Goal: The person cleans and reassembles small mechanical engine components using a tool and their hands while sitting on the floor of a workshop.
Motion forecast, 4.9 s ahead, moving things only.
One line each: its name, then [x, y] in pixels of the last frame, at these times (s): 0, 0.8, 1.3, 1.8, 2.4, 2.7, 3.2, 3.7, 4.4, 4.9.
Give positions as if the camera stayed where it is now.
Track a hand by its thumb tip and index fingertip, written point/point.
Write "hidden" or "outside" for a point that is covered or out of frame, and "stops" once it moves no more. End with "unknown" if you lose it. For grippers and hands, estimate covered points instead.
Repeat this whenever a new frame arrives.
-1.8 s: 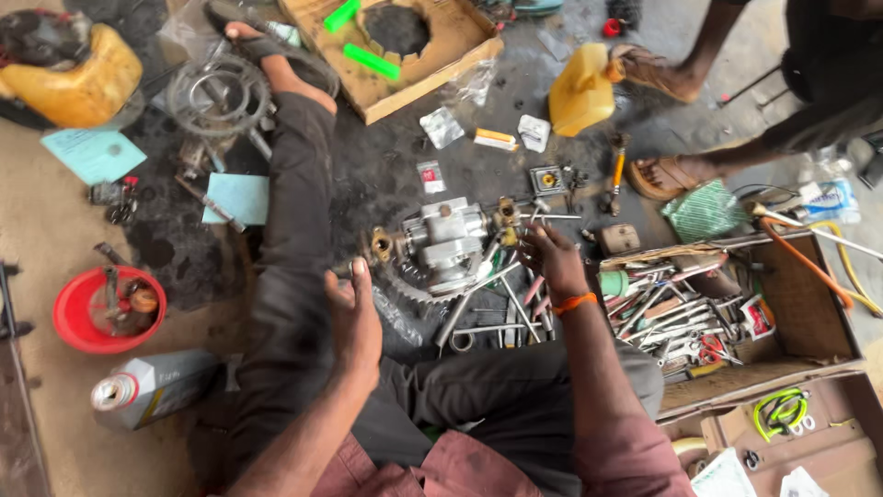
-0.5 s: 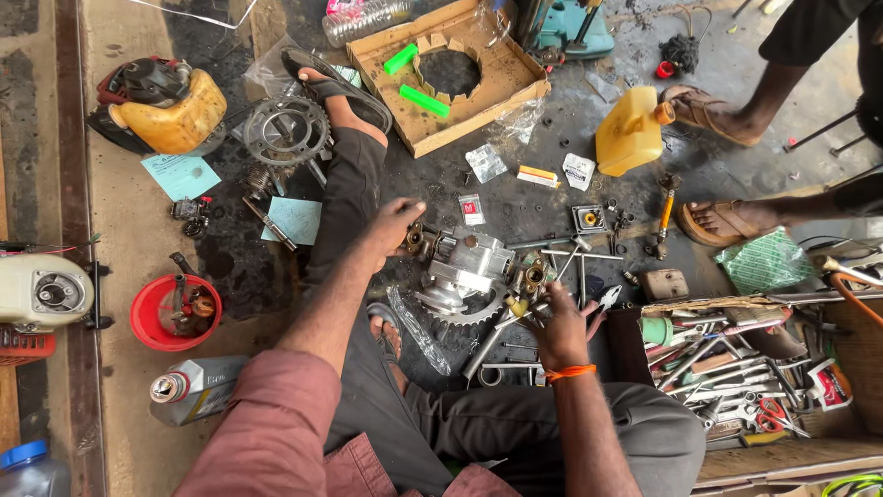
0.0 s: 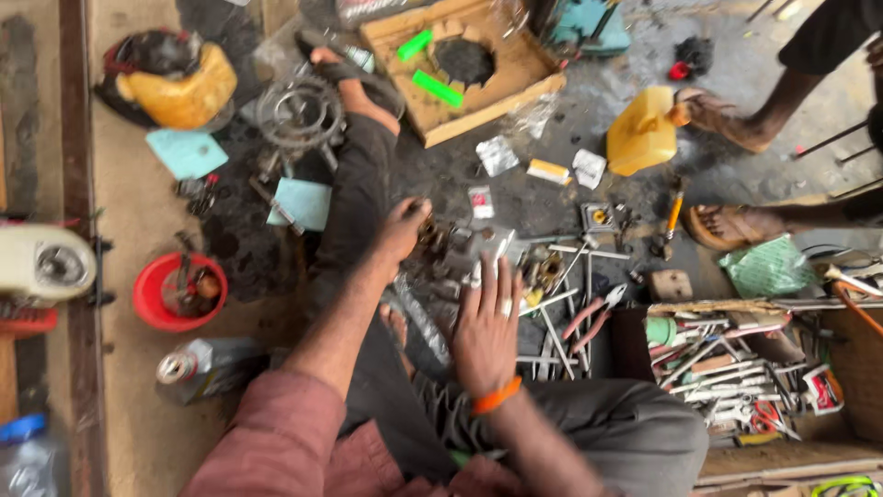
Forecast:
silver pump assembly with brass ends: [476, 255] [479, 262] [477, 256] [497, 254] [482, 247] [489, 254] [485, 272] [486, 267] [489, 279] [484, 268]
thin metal hex key: hidden hidden hidden hidden hidden hidden [581, 280] [565, 284] [557, 287] [560, 289]
left hand: [424, 202]/[425, 200] [424, 226]/[431, 233] [411, 218]/[416, 229] [491, 201]/[467, 183] [562, 284]/[562, 246] [559, 284]/[562, 246] [552, 274]/[552, 253] [549, 276]/[549, 257] [555, 274]/[542, 252] [528, 254]/[519, 247]
right hand: [440, 308]/[473, 283] [473, 311]/[481, 289] [521, 293]/[533, 272] [591, 263]/[565, 261] [573, 264]/[558, 259] [599, 267]/[595, 262] [604, 278]/[595, 275] [594, 280]/[582, 282] [565, 280]/[559, 290] [578, 290]/[573, 287]

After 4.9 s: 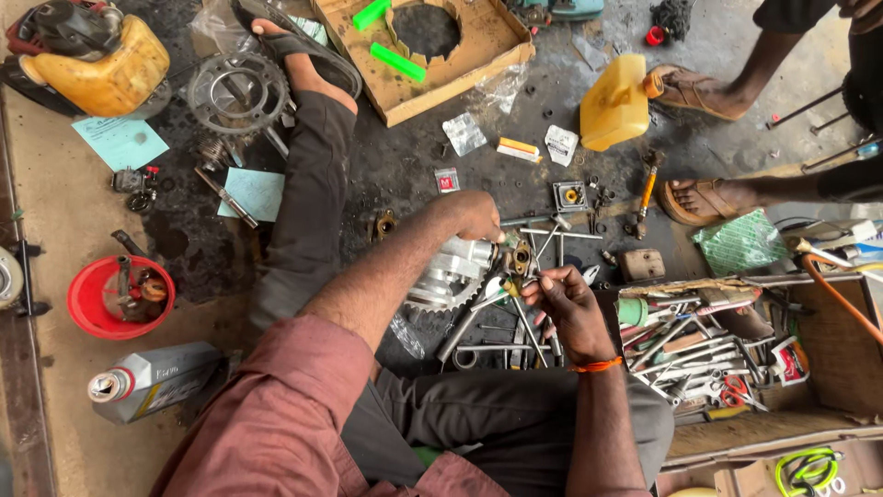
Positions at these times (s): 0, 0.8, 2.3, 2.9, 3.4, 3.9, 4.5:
left hand: [500, 243]/[491, 236] [501, 246]/[479, 234] [496, 247]/[484, 237] [499, 248]/[481, 240] [492, 251]/[476, 240] [491, 246]/[475, 237] [529, 252]/[500, 242]
right hand: [549, 281]/[544, 278] [544, 272]/[534, 301] [540, 280]/[531, 295] [539, 280]/[527, 306] [530, 279]/[524, 301] [532, 282]/[525, 301] [498, 322]/[498, 321]

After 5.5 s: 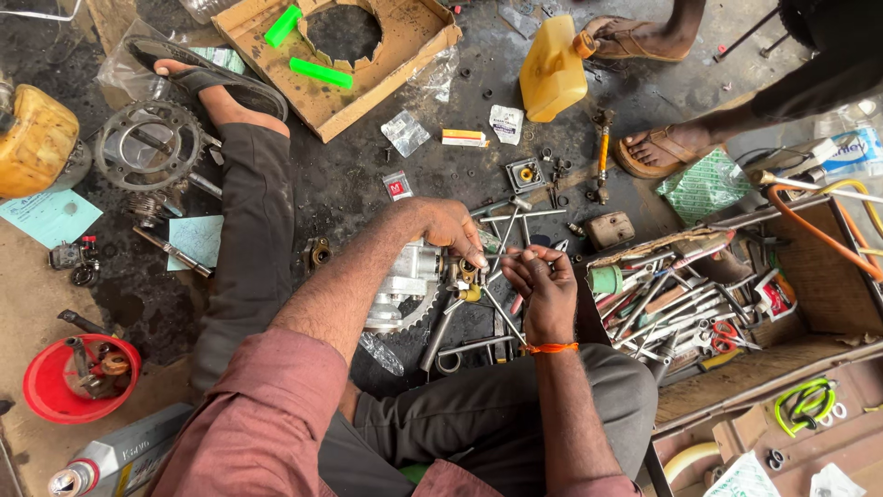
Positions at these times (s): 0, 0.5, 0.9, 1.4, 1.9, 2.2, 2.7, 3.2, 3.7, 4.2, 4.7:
left hand: [481, 267]/[474, 257] [480, 268]/[473, 259] [481, 270]/[474, 257] [458, 253]/[457, 244] [455, 254]/[450, 244] [458, 241]/[447, 245] [444, 251]/[443, 246] [443, 249]/[440, 243] [443, 249]/[442, 244] [444, 247]/[437, 242] [404, 206]/[389, 203]
right hand: [531, 255]/[534, 251] [529, 258]/[532, 254] [504, 262]/[504, 259] [502, 256]/[499, 256] [504, 253]/[499, 255] [489, 249]/[497, 268] [491, 246]/[492, 270] [497, 252]/[494, 264] [495, 238]/[503, 267] [491, 252]/[493, 271] [488, 307]/[489, 307]

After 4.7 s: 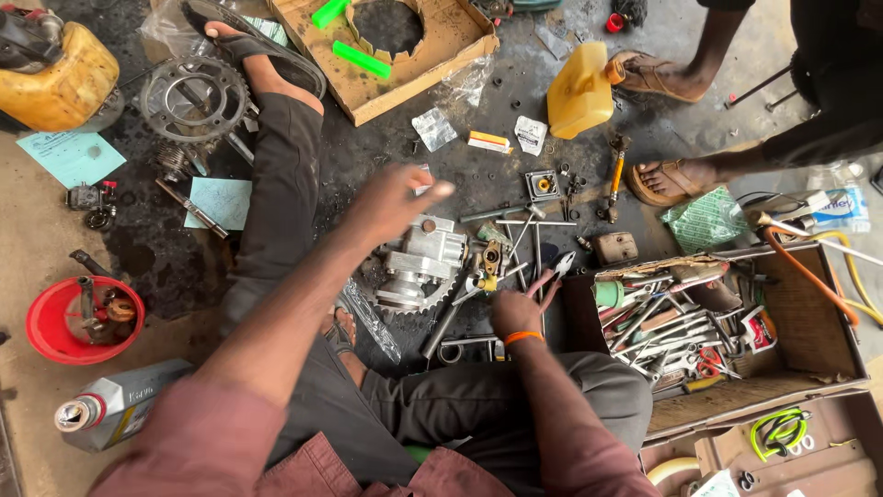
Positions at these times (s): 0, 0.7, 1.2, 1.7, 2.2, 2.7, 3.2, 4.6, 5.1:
silver pump assembly with brass ends: [424, 254] [424, 254] [417, 237] [398, 242] [408, 235] [409, 235] [408, 236] [392, 234] [404, 236]
thin metal hex key: hidden hidden hidden hidden [454, 346] [460, 318] [445, 324] [426, 317] [435, 318]
left hand: [448, 192]/[430, 189] [281, 291]/[220, 267] [357, 248]/[356, 243] [439, 297]/[441, 309] [433, 288]/[435, 301] [436, 287]/[434, 297] [435, 288]/[436, 299] [422, 287]/[421, 299] [415, 281]/[414, 286]
right hand: [496, 305]/[497, 306] [500, 355]/[509, 348] [447, 267]/[443, 272] [439, 184]/[436, 185] [489, 333]/[492, 317] [482, 332]/[479, 327] [458, 339]/[439, 339] [438, 321]/[429, 327] [445, 325]/[442, 323]

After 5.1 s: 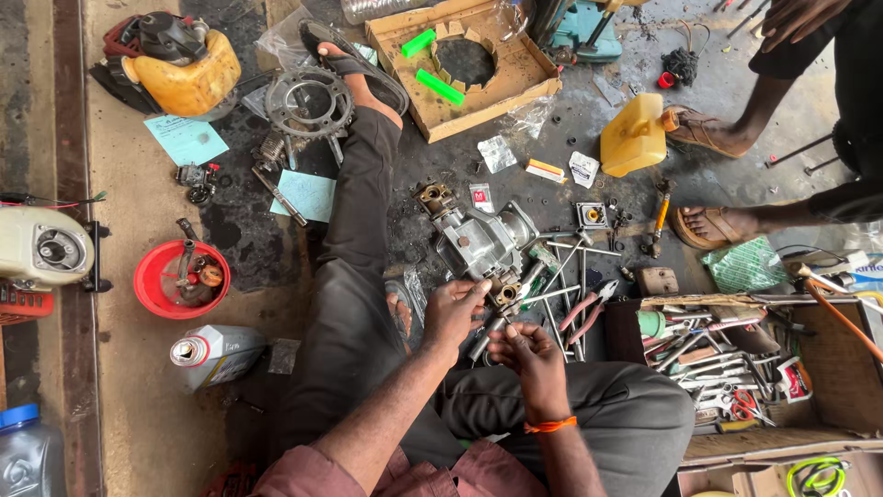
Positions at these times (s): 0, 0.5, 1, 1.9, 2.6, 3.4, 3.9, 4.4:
right hand: [512, 327]/[507, 325] [514, 317]/[496, 328] stops

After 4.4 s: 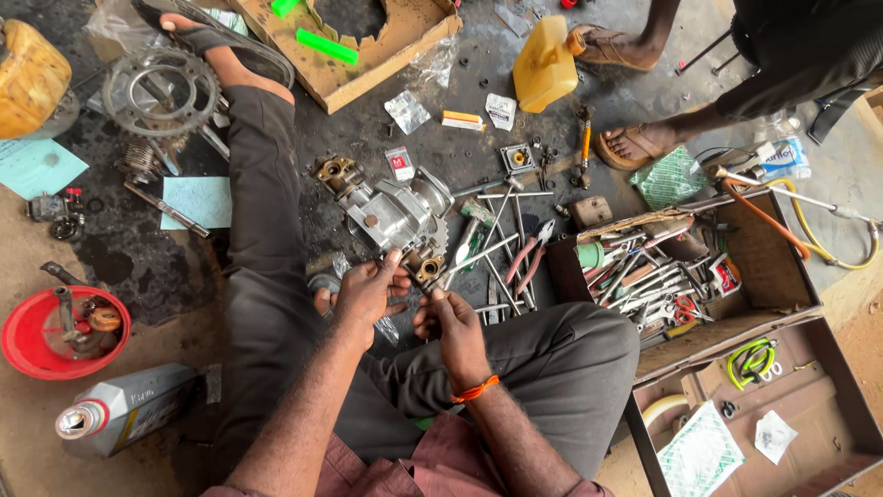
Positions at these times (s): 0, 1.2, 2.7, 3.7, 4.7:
thin metal hex key: [425, 286] hidden hidden [469, 282] [459, 278]
left hand: [396, 251]/[403, 275] [391, 250]/[404, 275] [293, 375]/[203, 338] [429, 276]/[447, 255] [459, 318]/[469, 235]
right hand: [439, 292]/[423, 305] [427, 353]/[443, 344] [461, 328]/[468, 329] [496, 287]/[496, 286] [467, 287]/[464, 289]

